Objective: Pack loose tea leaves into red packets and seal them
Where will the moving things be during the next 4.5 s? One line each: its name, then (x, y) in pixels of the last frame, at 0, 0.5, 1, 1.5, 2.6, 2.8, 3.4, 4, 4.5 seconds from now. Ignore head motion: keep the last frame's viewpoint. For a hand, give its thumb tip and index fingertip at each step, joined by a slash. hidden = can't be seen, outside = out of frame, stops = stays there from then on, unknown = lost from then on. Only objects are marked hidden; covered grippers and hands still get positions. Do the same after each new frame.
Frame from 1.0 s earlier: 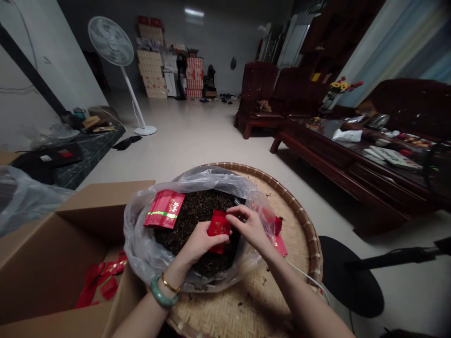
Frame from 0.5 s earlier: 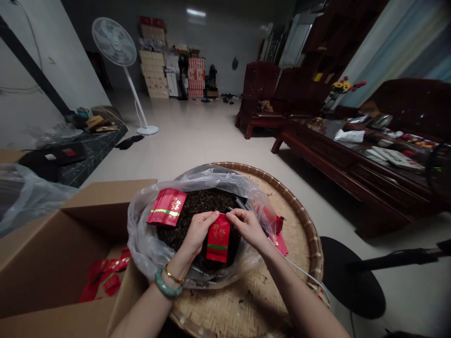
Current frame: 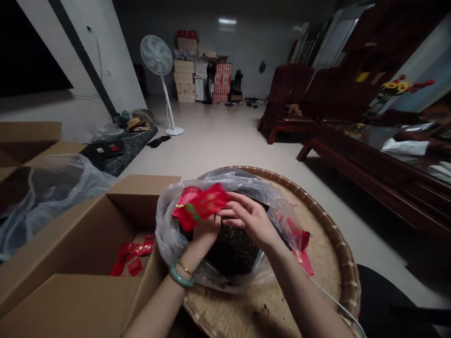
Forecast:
red foil tea packet: hidden (196, 199) (231, 226) (235, 234) (242, 229) (247, 230) (240, 231) (222, 223) (220, 219)
left hand: (217, 211)/(221, 205) (197, 203)/(194, 197) (231, 221)/(228, 217) (236, 226)/(233, 222) (233, 219)/(237, 218) (233, 219)/(237, 217) (236, 237)/(239, 214) (225, 227)/(224, 212) (221, 223)/(217, 209)
right hand: (236, 203)/(232, 196) (248, 212)/(245, 211) (240, 219)/(238, 202) (249, 223)/(244, 213) (247, 227)/(237, 230) (247, 232)/(236, 226) (245, 224)/(230, 230) (236, 242)/(234, 225) (228, 241)/(228, 226)

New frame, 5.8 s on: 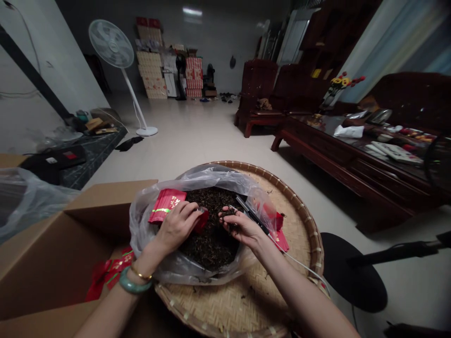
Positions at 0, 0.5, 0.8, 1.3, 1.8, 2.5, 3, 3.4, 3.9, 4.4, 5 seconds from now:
red foil tea packet: (201, 219) (205, 221) (216, 227) (219, 229) (218, 232) (218, 233) (219, 233) (218, 235) (218, 234) (214, 235) (218, 227)
handful of tea leaves: (228, 218) (230, 200) (223, 197) (223, 204) (224, 211) hidden hidden hidden hidden hidden hidden
left hand: (196, 217)/(202, 214) (205, 216)/(201, 214) (218, 221)/(213, 218) (214, 223)/(214, 223) (219, 224)/(216, 223) (219, 227)/(214, 224) (218, 228)/(214, 229) (218, 229)/(213, 225) (217, 231)/(210, 228) (217, 229)/(214, 221) (219, 232)/(218, 227)
right hand: (224, 220)/(225, 209) (223, 203)/(226, 192) (216, 204)/(217, 191) (221, 214)/(215, 202) (225, 218)/(217, 212) (225, 234)/(220, 226) (227, 221)/(220, 216) (220, 232)/(216, 226) (218, 239)/(221, 227) (221, 230)/(225, 230) (226, 221)/(224, 226)

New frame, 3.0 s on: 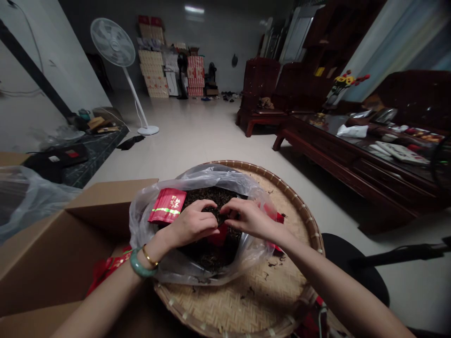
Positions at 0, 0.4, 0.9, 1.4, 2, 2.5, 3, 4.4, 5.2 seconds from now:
red foil tea packet: (218, 234) (217, 236) (217, 234) (214, 235) (218, 227) (216, 227) (216, 224) (216, 230) (218, 234)
black handheld heat sealer: hidden hidden hidden hidden hidden hidden hidden (247, 212) (241, 220)
left hand: (217, 229)/(214, 229) (218, 229)/(212, 225) (216, 232)/(209, 228) (216, 229)/(214, 222) (219, 232)/(217, 227) (220, 215)/(221, 210) (220, 204)/(219, 208) (224, 221)/(223, 217) (231, 233)/(228, 224)
right hand: (227, 221)/(220, 216) (219, 233)/(215, 226) (218, 239)/(220, 227) (221, 230)/(225, 230) (225, 221)/(224, 226) (223, 215)/(221, 218) (222, 213)/(230, 214) (244, 220)/(245, 205) (239, 230)/(235, 216)

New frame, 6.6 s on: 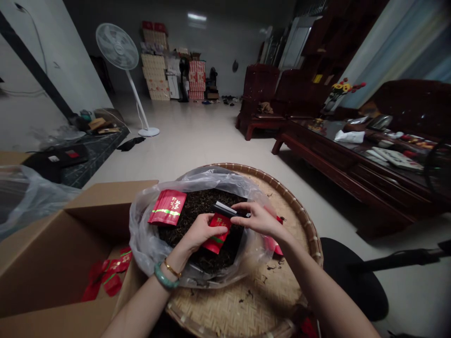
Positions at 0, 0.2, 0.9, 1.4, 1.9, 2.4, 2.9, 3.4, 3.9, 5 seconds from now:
red foil tea packet: (218, 234) (218, 233) (217, 227) (217, 235) (215, 238) (215, 234) (214, 228) (128, 254) hidden hidden
red foil tea packet: hidden hidden hidden hidden hidden hidden hidden hidden (170, 203) (218, 234)
black handheld heat sealer: (234, 212) (234, 212) (247, 209) (254, 221) stops
left hand: (229, 229)/(227, 224) (231, 230)/(227, 226) (227, 226)/(224, 219) (224, 217)/(222, 219) (216, 210)/(219, 219) (211, 210)/(215, 215) (208, 209)/(212, 213) unknown
right hand: (231, 220)/(228, 211) (232, 217)/(228, 211) (245, 217)/(246, 206) (220, 215)/(223, 221) (223, 216)/(222, 221) (220, 224)/(221, 226) (215, 241)/(216, 230) (183, 235)/(180, 208) (214, 226)/(212, 222) (227, 220)/(223, 211)

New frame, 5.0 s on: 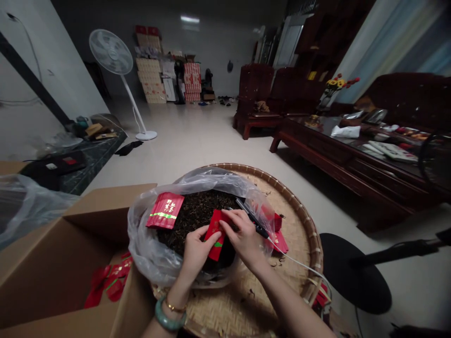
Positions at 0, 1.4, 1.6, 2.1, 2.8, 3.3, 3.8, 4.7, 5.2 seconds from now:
red foil tea packet: (216, 235) (216, 238) (214, 238) (213, 239) (218, 230) (212, 229) (212, 230) (196, 221) (199, 225)
left hand: (219, 232)/(220, 227) (219, 237)/(219, 230) (219, 236)/(219, 230) (216, 235)/(217, 228) (204, 225)/(211, 221) (207, 232)/(204, 215) (211, 235)/(213, 219) (199, 226)/(193, 215) (202, 229)/(194, 216)
right hand: (224, 220)/(220, 211) (225, 224)/(221, 214) (224, 226)/(220, 220) (226, 225)/(223, 228) (220, 232)/(214, 231) (218, 224)/(212, 234) (214, 222)/(211, 238) (210, 250)/(205, 227) (209, 245)/(207, 230)

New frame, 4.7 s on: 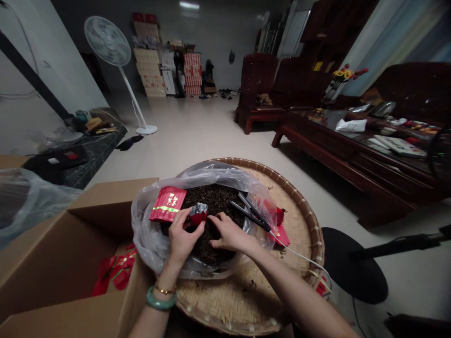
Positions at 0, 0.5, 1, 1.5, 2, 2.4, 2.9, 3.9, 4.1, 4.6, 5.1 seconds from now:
red foil tea packet: (199, 215) (201, 218) (198, 217) (199, 217) (200, 217) (205, 216) (209, 216) (208, 217) (208, 217) (206, 217) (204, 219)
handful of tea leaves: hidden hidden (221, 219) (220, 220) (225, 214) (230, 209) (219, 203) (214, 208) hidden hidden hidden
left hand: (201, 220)/(195, 209) (204, 223)/(196, 209) (202, 222)/(194, 208) (202, 222)/(194, 208) (204, 222)/(196, 208) (206, 222)/(200, 207) (210, 223)/(205, 205) stops
right hand: (212, 243)/(207, 221) (212, 238)/(209, 224) (218, 224)/(216, 219) (219, 226)/(215, 220) (231, 201)/(224, 203) (233, 201)/(227, 199) (221, 213)/(210, 205) (221, 212)/(213, 209) (219, 213)/(212, 212) (212, 210)/(206, 208) (216, 221)/(208, 213)

